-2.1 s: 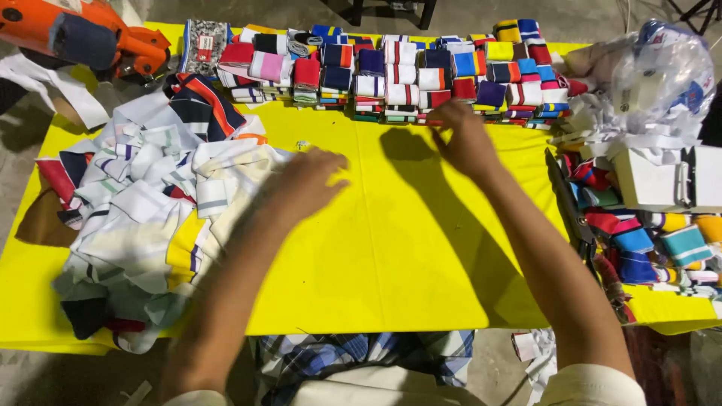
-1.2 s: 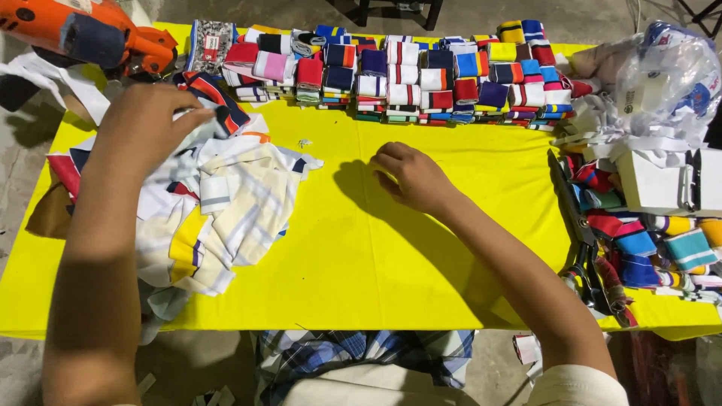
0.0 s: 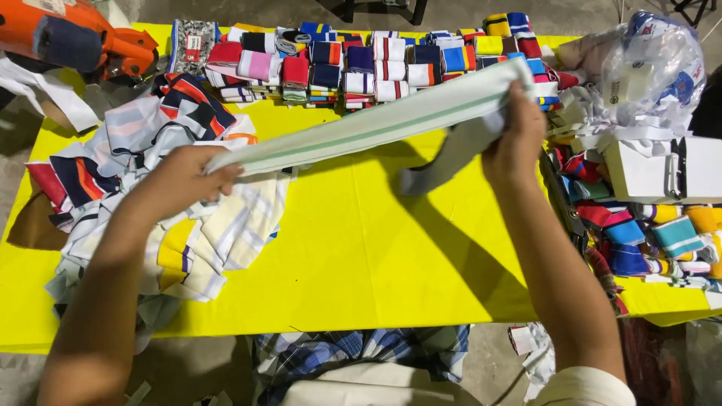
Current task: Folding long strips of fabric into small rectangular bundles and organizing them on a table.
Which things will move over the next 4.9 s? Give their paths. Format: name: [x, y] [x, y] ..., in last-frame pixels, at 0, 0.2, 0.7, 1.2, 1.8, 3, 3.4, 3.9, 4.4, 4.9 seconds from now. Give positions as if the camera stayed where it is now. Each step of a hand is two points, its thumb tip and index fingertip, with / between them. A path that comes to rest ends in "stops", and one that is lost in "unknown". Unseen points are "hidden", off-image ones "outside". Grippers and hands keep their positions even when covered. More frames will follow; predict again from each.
white fabric strip with green stripes: [367, 126] [391, 128] [349, 191] stops
purple and pale blue fabric strip: [453, 155] [495, 143] [400, 136] [409, 121] [351, 146] [421, 202] [435, 173] [353, 170] [360, 195] [366, 201]
left hand: [235, 172]/[240, 178] [220, 157]/[219, 167] [363, 178]/[354, 98] [369, 147]/[351, 156] [179, 43]/[206, 74] [315, 204]/[314, 197] [382, 176]/[398, 123] [352, 143]/[364, 114] [354, 158]/[379, 146] [368, 182]/[375, 155]
right hand: [510, 84]/[502, 85] [569, 77]/[553, 77] [402, 123]/[414, 78] [485, 76]/[506, 50] [494, 90]/[490, 86] [571, 59]/[570, 58] [465, 99]/[470, 92] [377, 152]/[378, 121] [369, 167]/[372, 150] [389, 162]/[381, 158]

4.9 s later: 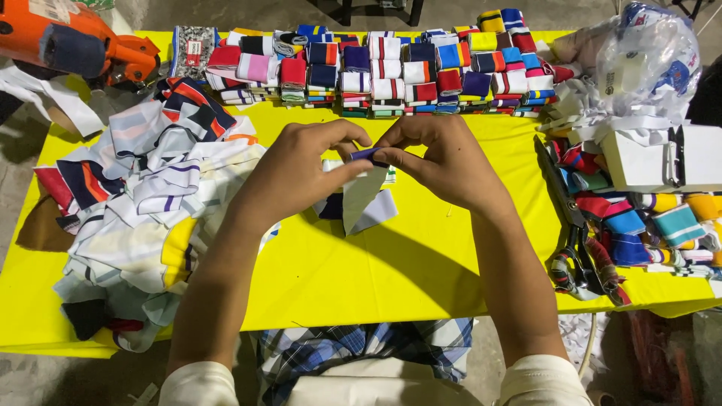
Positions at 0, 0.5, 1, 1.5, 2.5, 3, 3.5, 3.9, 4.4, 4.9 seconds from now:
purple and pale blue fabric strip: [361, 189] [364, 176] [365, 160] [369, 166] [373, 157] [372, 162] [365, 157] [363, 147] [367, 149] [366, 161]
left hand: [362, 171]/[368, 144] [363, 147]/[370, 130] [349, 131]/[358, 116] [343, 137]/[363, 128] [362, 133]/[367, 115] [350, 128]/[373, 118] [359, 126]/[360, 112] [356, 127]/[359, 116] [359, 127]/[363, 114] [352, 138]/[361, 113]
right hand: [383, 151]/[375, 147] [378, 146]/[372, 134] [379, 134]/[372, 121] [403, 120]/[388, 116] [382, 127]/[375, 111] [393, 124]/[383, 114] [374, 136]/[370, 119] [367, 134]/[360, 112] [376, 133]/[369, 110] [375, 136]/[371, 120]

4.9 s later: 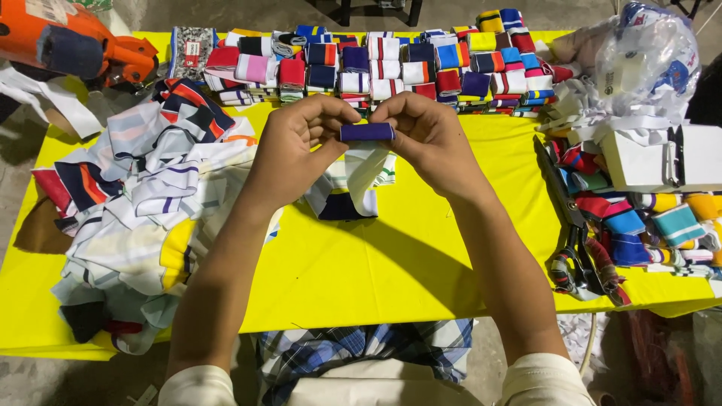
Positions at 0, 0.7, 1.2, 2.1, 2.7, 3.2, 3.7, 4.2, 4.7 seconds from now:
purple and pale blue fabric strip: [364, 160] [370, 170] [368, 163] [257, 114] [253, 120] [312, 149] [367, 176] [374, 171] [385, 169]
left hand: [350, 137]/[359, 112] [359, 149]/[367, 134] [365, 139]/[369, 118] [79, 29]/[72, 21] outside [302, 97]/[295, 82] [371, 150]/[373, 133] [368, 145]/[375, 128] [369, 164]/[386, 140]
right hand: [373, 135]/[369, 118] [400, 137]/[385, 132] [383, 136]/[383, 115] [408, 206]/[402, 202] [482, 151]/[473, 150] [445, 155]/[443, 121] [382, 157]/[373, 138] [390, 144]/[380, 130] [419, 121]/[394, 122]

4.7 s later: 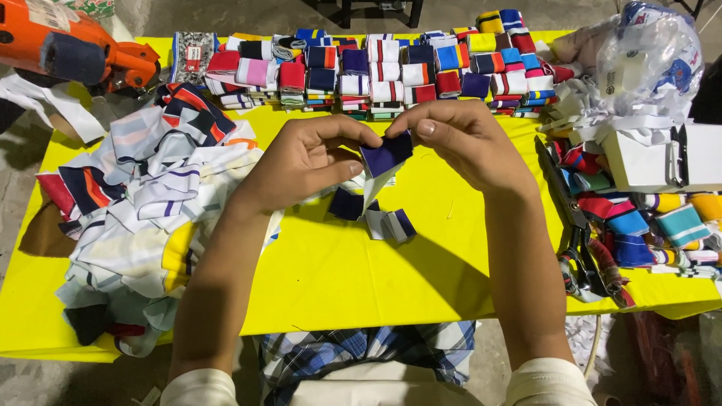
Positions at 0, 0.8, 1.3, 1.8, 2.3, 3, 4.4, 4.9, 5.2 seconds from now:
purple and pale blue fabric strip: [380, 171] [366, 166] [367, 158] [373, 173] [366, 166] [438, 118] [370, 170] [370, 166] [363, 168]
left hand: [364, 167]/[381, 143] [364, 151]/[363, 127] [357, 147]/[362, 129] [355, 150]/[367, 133] [360, 141]/[365, 133] [394, 179]/[394, 160] [356, 150]/[363, 135] [358, 145]/[363, 130] [353, 130]/[361, 136]
right hand: [414, 123]/[389, 125] [380, 153]/[372, 138] [377, 147]/[369, 127] [412, 132]/[392, 123] [383, 135]/[387, 117] [518, 49]/[530, 43] [385, 158]/[374, 134] [379, 153]/[370, 138] [373, 146]/[358, 138]

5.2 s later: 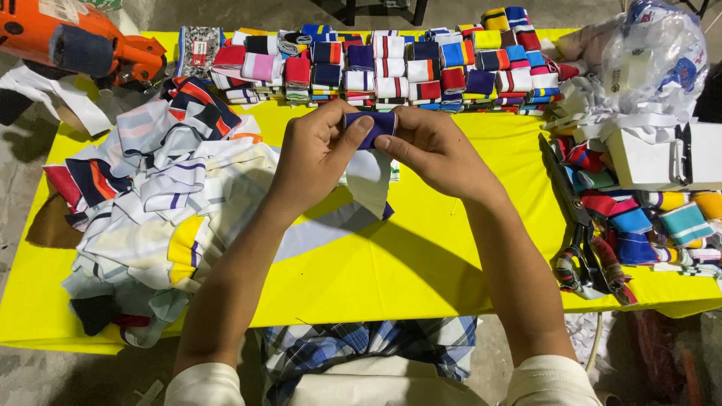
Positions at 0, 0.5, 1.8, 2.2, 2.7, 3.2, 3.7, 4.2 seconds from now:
purple and pale blue fabric strip: [370, 161] [370, 157] [377, 165] [374, 163] [357, 141] [254, 104] [270, 96] [354, 167]
left hand: [362, 123]/[368, 129] [366, 121]/[371, 117] [376, 159]/[376, 112] [363, 136]/[368, 123] [337, 101]/[339, 93] [105, 27]/[107, 27] [57, 32]/[56, 25] [350, 135]/[354, 121]
right hand: [380, 140]/[365, 132] [379, 143]/[367, 125] [388, 138]/[384, 117] [387, 143]/[381, 128] [352, 185]/[340, 178] [400, 207]/[384, 219] [486, 174]/[474, 166] [459, 164]/[444, 133]

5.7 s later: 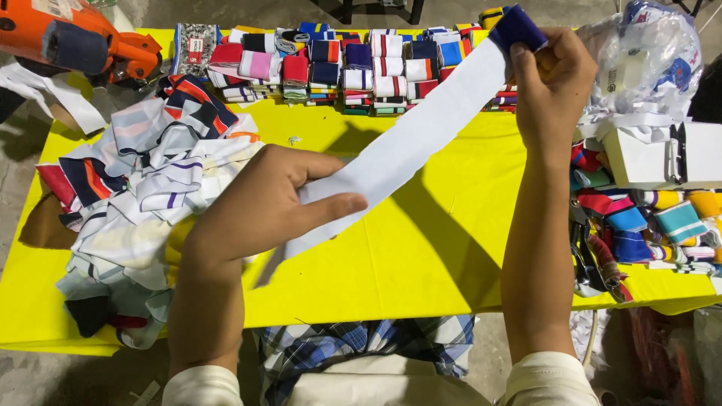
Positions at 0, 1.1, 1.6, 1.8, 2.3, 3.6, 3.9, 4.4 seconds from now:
purple and pale blue fabric strip: [426, 126] [381, 161] [377, 174] [370, 185] [369, 190] stops
left hand: [361, 207]/[371, 183] [375, 138]/[379, 124] [376, 152]/[374, 138] [368, 162]/[367, 155] [361, 174]/[362, 163] [361, 172]/[368, 164] [359, 166]/[362, 151] [363, 168]/[366, 162]
right hand: [514, 43]/[526, 32] [391, 143]/[382, 125] [385, 150]/[377, 147] [370, 171]/[366, 165] [372, 174]/[367, 171] [387, 166]/[373, 160] [376, 173]/[372, 160] [373, 173]/[369, 165]

